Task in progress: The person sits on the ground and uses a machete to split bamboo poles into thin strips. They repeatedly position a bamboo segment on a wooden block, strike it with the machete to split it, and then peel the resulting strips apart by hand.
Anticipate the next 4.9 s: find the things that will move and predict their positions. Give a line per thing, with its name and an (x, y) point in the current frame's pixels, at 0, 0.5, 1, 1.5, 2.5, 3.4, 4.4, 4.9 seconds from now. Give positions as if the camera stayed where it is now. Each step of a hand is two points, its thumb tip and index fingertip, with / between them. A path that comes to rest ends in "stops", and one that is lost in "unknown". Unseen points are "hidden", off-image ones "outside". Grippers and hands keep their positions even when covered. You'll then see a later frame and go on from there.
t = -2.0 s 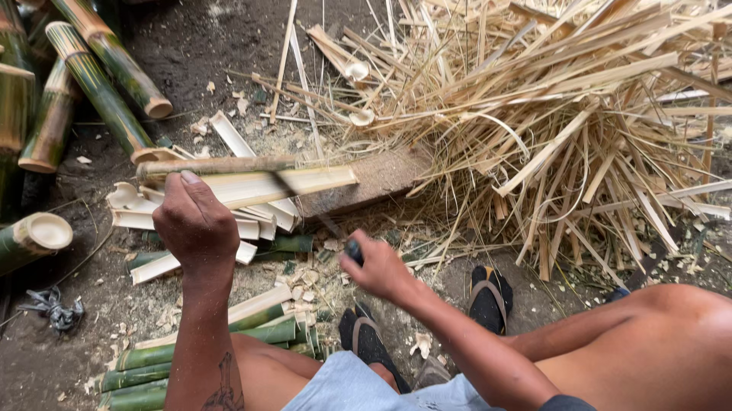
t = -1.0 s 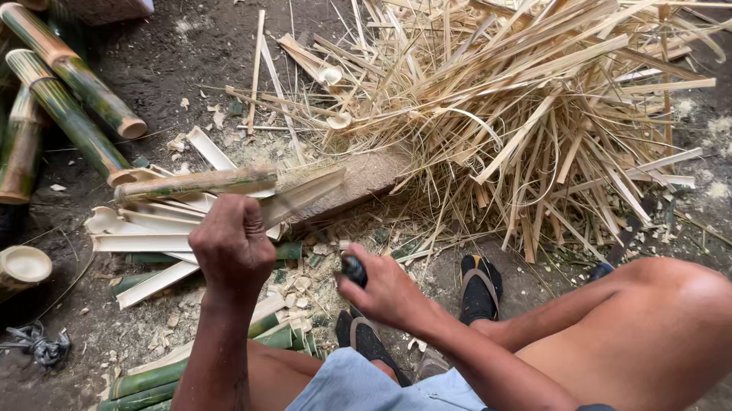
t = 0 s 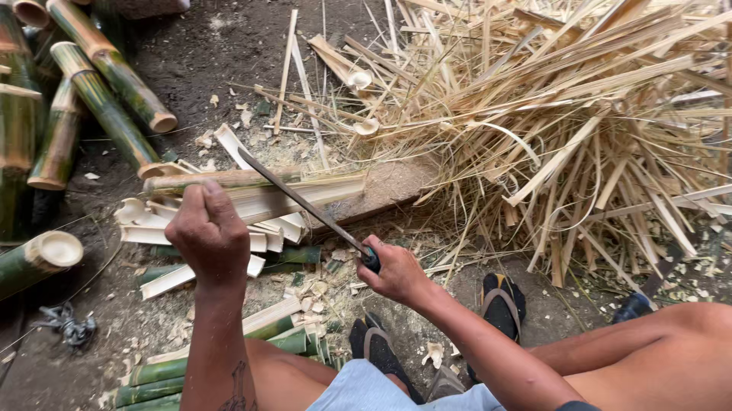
machete with black handle: (315, 212) (336, 229) (383, 218) (357, 228) (338, 214) (362, 214) (360, 201) (383, 221)
split bamboo slat: (284, 199) (304, 212) (300, 213) (283, 226) (258, 174) (282, 192) (258, 174) (270, 179)
left hand: (206, 185)/(215, 212) (273, 208)/(263, 231) (245, 207)/(245, 238) (226, 213)/(236, 221) (262, 155)/(247, 162) (251, 111)/(238, 124) (201, 107)/(196, 118) (216, 111)/(207, 124)
right hand: (365, 259)/(371, 253) (384, 284)/(392, 273) (393, 245)/(399, 248) (364, 255)/(375, 239) (358, 280)/(364, 278) (374, 248)/(380, 249) (371, 236)/(379, 240) (389, 244)/(399, 241)

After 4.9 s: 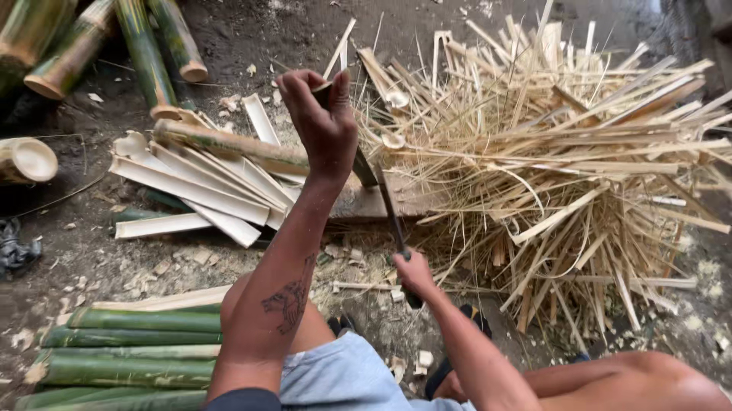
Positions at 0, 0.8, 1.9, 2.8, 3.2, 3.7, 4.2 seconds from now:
machete with black handle: (395, 228) (410, 251) (341, 217) (385, 221) (358, 198) (387, 220) (392, 217)
split bamboo slat: (352, 148) (349, 130) (378, 153) (353, 143) (357, 148) (402, 154) (372, 146)
left hand: (340, 73)/(318, 82) (359, 138)/(364, 129) (265, 110)/(284, 130) (222, 98)/(263, 105) (236, 101)/(272, 107) (297, 111)/(327, 140) (265, 93)/(299, 113)
right hand: (394, 251)/(403, 251) (407, 276)/(406, 278) (362, 258)/(362, 250) (381, 250)/(386, 262) (365, 249)/(370, 257) (393, 254)/(395, 259) (392, 239)/(391, 250)

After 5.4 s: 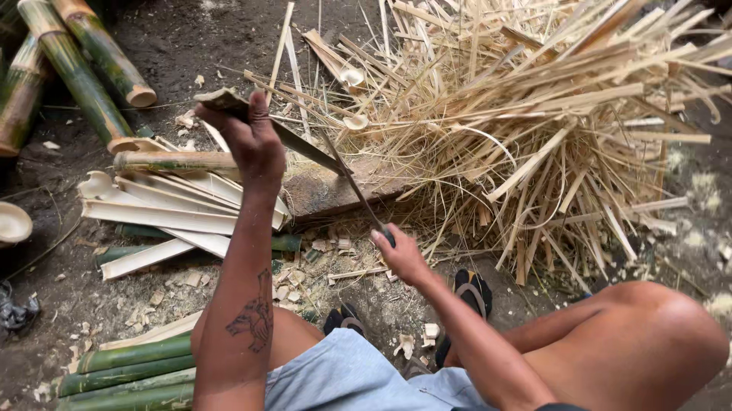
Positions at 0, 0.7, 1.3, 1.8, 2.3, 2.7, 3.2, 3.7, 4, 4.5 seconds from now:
machete with black handle: (358, 192) (286, 203) (174, 410) (168, 308) (174, 246) (154, 269) (201, 275) (291, 101) (396, 29) (345, 189)
split bamboo slat: (284, 136) (80, 259) outside outside stops
split bamboo slat: hidden hidden hidden hidden (114, 262) (106, 314) outside (188, 199) (265, 170) (263, 169)
left hand: (254, 102)/(194, 112) outside outside (211, 305)/(205, 303) (150, 289)/(155, 289) outside outside (104, 139)/(118, 139) (233, 132)/(245, 141) (231, 122)/(241, 134)
right hand: (380, 236)/(386, 244) (321, 255)/(333, 258) outside/(227, 405) (201, 348)/(221, 326) (200, 304)/(220, 280) (181, 329)/(202, 304) (200, 324)/(220, 301) (300, 187)/(309, 157) (352, 164)/(367, 140) (364, 245)/(369, 235)

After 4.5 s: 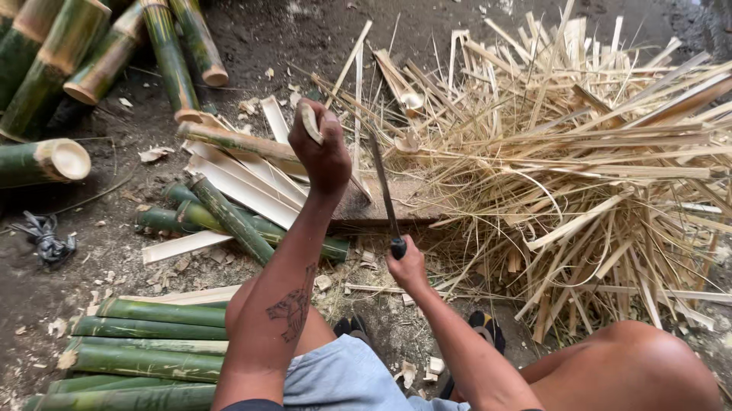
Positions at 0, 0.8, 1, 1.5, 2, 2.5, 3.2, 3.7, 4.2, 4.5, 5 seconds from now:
machete with black handle: (387, 196) (475, 125) (442, 138) (430, 148) (423, 155) (420, 154) (426, 154) (421, 156) (441, 154) (448, 150) (427, 178)
split bamboo slat: (340, 160) (406, 182) (405, 191) (402, 190) (401, 192) (401, 191) (403, 188) (405, 190) (419, 195) (424, 193) (410, 200)
left hand: (326, 110)/(328, 123) (418, 196)/(412, 179) (416, 203)/(408, 183) (414, 206)/(407, 187) (417, 208)/(410, 181) (417, 205)/(406, 187) (418, 206)/(405, 183) (423, 198)/(407, 187) (429, 187)/(410, 186) (425, 194)/(408, 186) (397, 27)/(379, 16)
right hand: (393, 253)/(399, 245) (463, 248)/(467, 216) (456, 253)/(457, 222) (446, 259)/(445, 224) (442, 261)/(444, 219) (444, 265)/(447, 214) (445, 261)/(452, 212) (451, 258)/(470, 241) (463, 260)/(488, 246) (463, 261)/(490, 247) (451, 263)/(470, 242)

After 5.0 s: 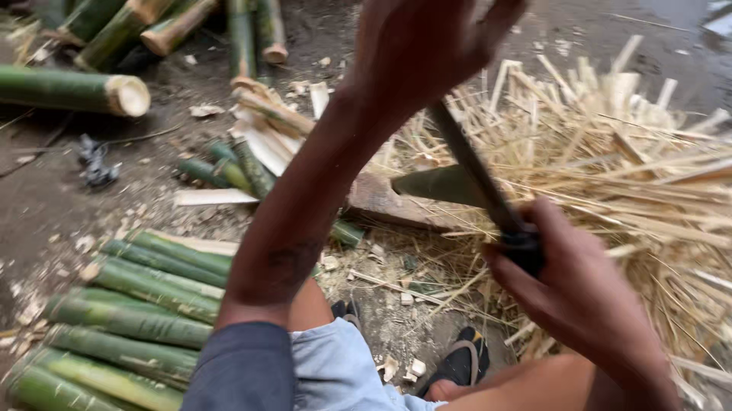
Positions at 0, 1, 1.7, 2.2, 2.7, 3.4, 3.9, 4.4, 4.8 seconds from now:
machete with black handle: (475, 169) (417, 175) (420, 242) (407, 185) (426, 194) (416, 213) (419, 224) (393, 164) (412, 196)
split bamboo slat: (452, 185) (462, 160) (422, 144) (379, 127) (411, 113) (419, 105) (409, 138) (409, 155) (411, 155)
left hand: (497, 12)/outside (429, 68)/(429, 58) (428, 102)/(440, 100) (380, 96)/(387, 100) (421, 78)/(425, 84) (430, 68)/(434, 77) (393, 80)/(406, 71) (389, 132)/(379, 136) (390, 129)/(381, 138)
right hand: (475, 253)/(498, 240) (420, 218)/(425, 210) (405, 218)/(415, 222) (407, 230)/(408, 232) (416, 223)/(422, 226) (404, 238)/(408, 239) (414, 256)/(422, 256) (399, 250)/(404, 252) (401, 240)/(403, 246)

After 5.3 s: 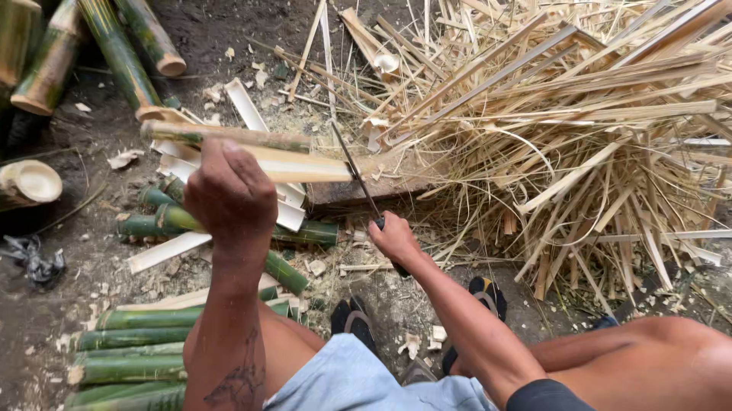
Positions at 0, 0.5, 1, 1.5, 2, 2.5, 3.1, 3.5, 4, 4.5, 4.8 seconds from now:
machete with black handle: (366, 194) (342, 192) (318, 209) (384, 198) (336, 182) (378, 183) (360, 195) (352, 201) (393, 196) (403, 208) (340, 167)
split bamboo slat: (286, 166) (311, 177) (306, 176) (282, 164) (328, 173) (305, 167) (304, 161) (330, 177) (319, 172) (318, 163) (323, 162)
left hand: (226, 142)/(243, 158) (279, 160)/(275, 162) (252, 165)/(253, 176) (214, 134)/(225, 149) (285, 159)/(288, 175) (249, 143)/(252, 160) (243, 126)/(250, 145) (309, 167)/(292, 183) (278, 152)/(270, 176) (271, 138)/(283, 131) (321, 147)/(301, 146)
right hand: (370, 224)/(380, 223) (371, 253)/(373, 250) (359, 247)/(360, 245) (385, 226)/(395, 228) (368, 258)/(376, 254) (392, 221)/(401, 216) (378, 232)/(380, 235) (404, 267)/(407, 264) (399, 224)/(399, 224) (407, 239)/(413, 244) (384, 257)/(392, 262)

